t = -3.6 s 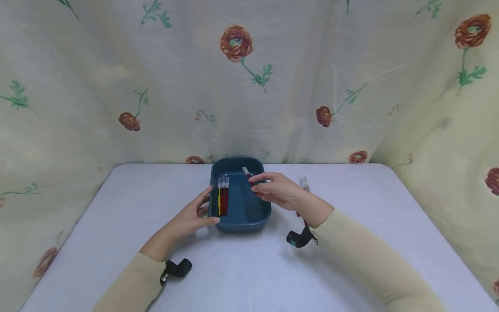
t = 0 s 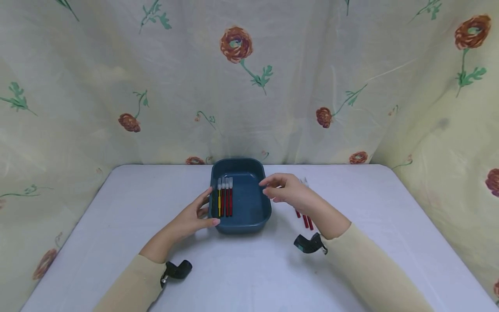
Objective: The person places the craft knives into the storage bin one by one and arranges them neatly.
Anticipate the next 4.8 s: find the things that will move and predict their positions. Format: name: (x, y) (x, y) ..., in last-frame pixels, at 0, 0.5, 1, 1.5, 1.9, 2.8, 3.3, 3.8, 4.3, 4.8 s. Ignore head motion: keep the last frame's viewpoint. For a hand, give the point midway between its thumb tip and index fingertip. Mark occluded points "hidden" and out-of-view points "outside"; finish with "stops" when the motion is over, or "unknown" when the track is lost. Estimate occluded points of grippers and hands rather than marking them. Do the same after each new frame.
silver craft knife with clear cap: (310, 194) (310, 194) (310, 194) (310, 194) (311, 196) (315, 197) (317, 198) (318, 197) (313, 193) (300, 186)
right hand: (267, 185) (285, 185) (302, 189) (312, 193) (313, 197) (315, 200) (316, 201) (317, 197) (314, 192) (302, 186)

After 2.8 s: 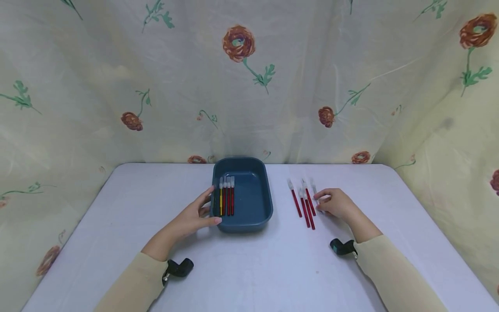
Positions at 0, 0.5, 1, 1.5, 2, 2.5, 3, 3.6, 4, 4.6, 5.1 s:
silver craft knife with clear cap: (317, 197) (318, 197) (320, 196) (315, 192) (302, 185) (283, 182) (268, 185) (252, 187) (243, 189) (239, 193) (237, 194)
right hand: (317, 200) (318, 200) (319, 197) (316, 192) (304, 186) (288, 184) (274, 185) (258, 185) (249, 185) (244, 188) (243, 190)

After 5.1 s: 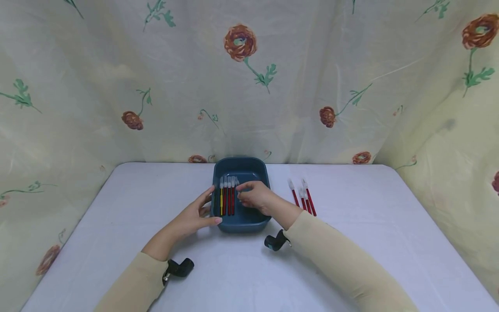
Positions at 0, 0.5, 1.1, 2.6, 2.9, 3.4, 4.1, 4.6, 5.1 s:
right hand: (244, 190) (244, 192) (245, 189) (283, 184) (293, 186) (305, 190) (312, 197) (311, 200) (314, 202)

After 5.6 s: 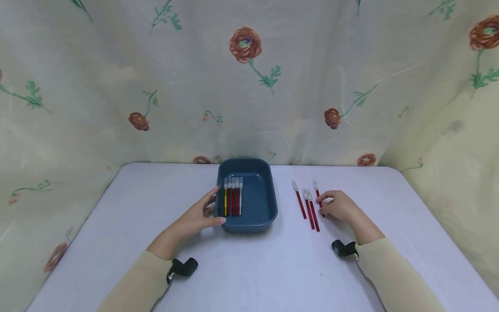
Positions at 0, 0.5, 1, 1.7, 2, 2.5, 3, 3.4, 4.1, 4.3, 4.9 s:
red craft knife with clear cap: (319, 198) (320, 198) (315, 194) (292, 185) (281, 183) (266, 184) (253, 188) (249, 190) (245, 194) (244, 195) (254, 196)
right hand: (319, 204) (319, 202) (314, 194) (294, 186) (284, 183) (269, 184) (257, 185) (251, 186) stops

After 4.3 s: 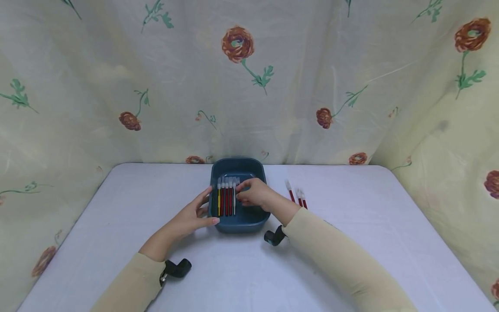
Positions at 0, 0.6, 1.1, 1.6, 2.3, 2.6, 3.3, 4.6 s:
red craft knife with clear cap: (238, 195) (248, 196) (256, 196) stops
right hand: (243, 190) (246, 189) (254, 185) (269, 184) (297, 191) (301, 198) (306, 208) (311, 211)

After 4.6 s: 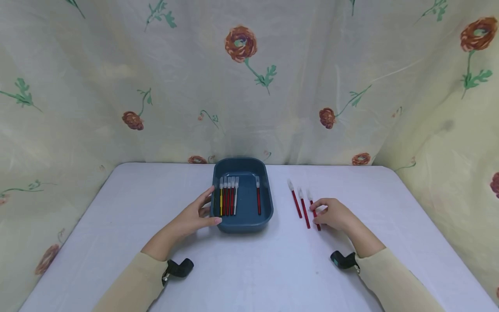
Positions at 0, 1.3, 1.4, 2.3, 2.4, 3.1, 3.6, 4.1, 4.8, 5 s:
red craft knife with clear cap: (313, 210) (311, 196) (308, 194) (280, 183) (278, 183) (260, 185) (251, 187) (244, 189) (241, 194) (241, 195)
right hand: (313, 212) (311, 194) (308, 192) (284, 183) (281, 183) (264, 183) (254, 182) (248, 184) (246, 187) (246, 187)

